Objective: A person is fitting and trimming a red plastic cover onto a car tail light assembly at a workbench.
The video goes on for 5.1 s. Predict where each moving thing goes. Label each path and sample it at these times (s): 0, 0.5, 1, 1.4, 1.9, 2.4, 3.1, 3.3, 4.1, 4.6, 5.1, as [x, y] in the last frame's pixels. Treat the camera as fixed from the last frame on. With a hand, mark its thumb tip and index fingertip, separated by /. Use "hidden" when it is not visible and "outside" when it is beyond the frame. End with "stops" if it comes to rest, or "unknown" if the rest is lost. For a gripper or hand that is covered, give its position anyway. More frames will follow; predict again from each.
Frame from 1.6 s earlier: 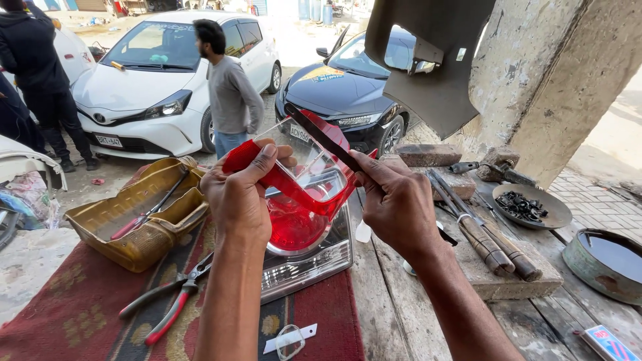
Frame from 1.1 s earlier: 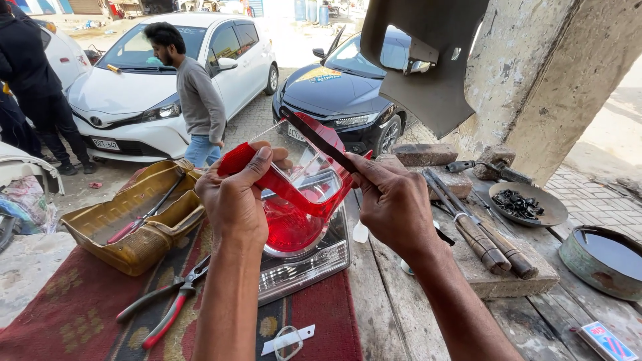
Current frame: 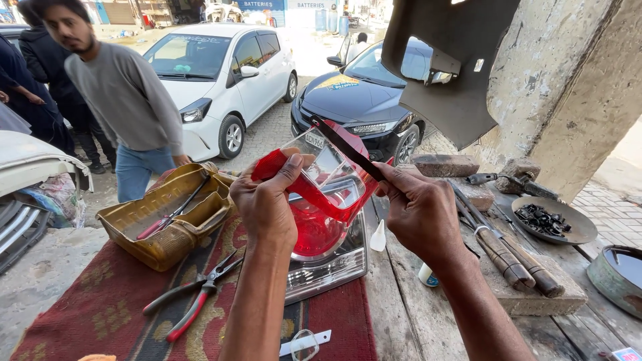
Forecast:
red and clear plastic tail light cover: [321, 170] [322, 170] [320, 170] [318, 169] [317, 167] [315, 160] [354, 174] [357, 175] [361, 205] [358, 189] [362, 198]
flat dark metal blade: [351, 151] [354, 151] [354, 152] [356, 154] [355, 155] [455, 112] [461, 193] [460, 193] [497, 221] stops
left hand: [302, 160]/[292, 150] [308, 156]/[293, 151] [304, 151]/[286, 148] [297, 153]/[282, 146] [306, 155]/[291, 153] [292, 151]/[285, 149] [330, 160]/[325, 154] [333, 161]/[328, 155] [354, 175]/[349, 172] [351, 178]/[343, 163] [359, 182]/[347, 166]
right hand: [384, 181]/[374, 165] [388, 179]/[377, 162] [388, 182]/[376, 163] [392, 182]/[378, 164] [392, 182]/[378, 167] [479, 150]/[465, 134] [459, 205]/[467, 207] [463, 208]/[470, 209] [378, 156]/[369, 146] [389, 149]/[379, 146] [368, 165]/[362, 166]

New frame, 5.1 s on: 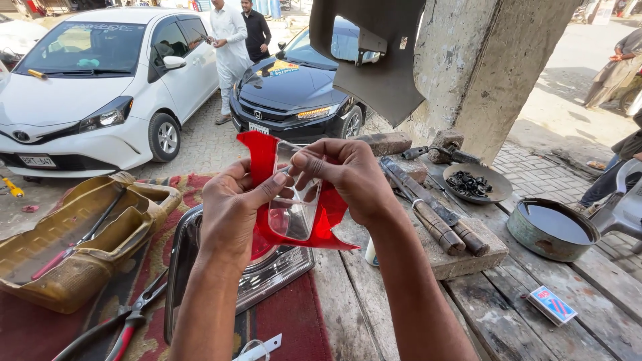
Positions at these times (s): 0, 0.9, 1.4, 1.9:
left hand: [287, 176]/[275, 159] [299, 196]/[291, 167] [288, 189]/[279, 161] [285, 177]/[281, 169]
right hand: [292, 157]/[289, 158] [313, 141]/[307, 162] [305, 145]/[306, 161] [286, 183]/[294, 166]

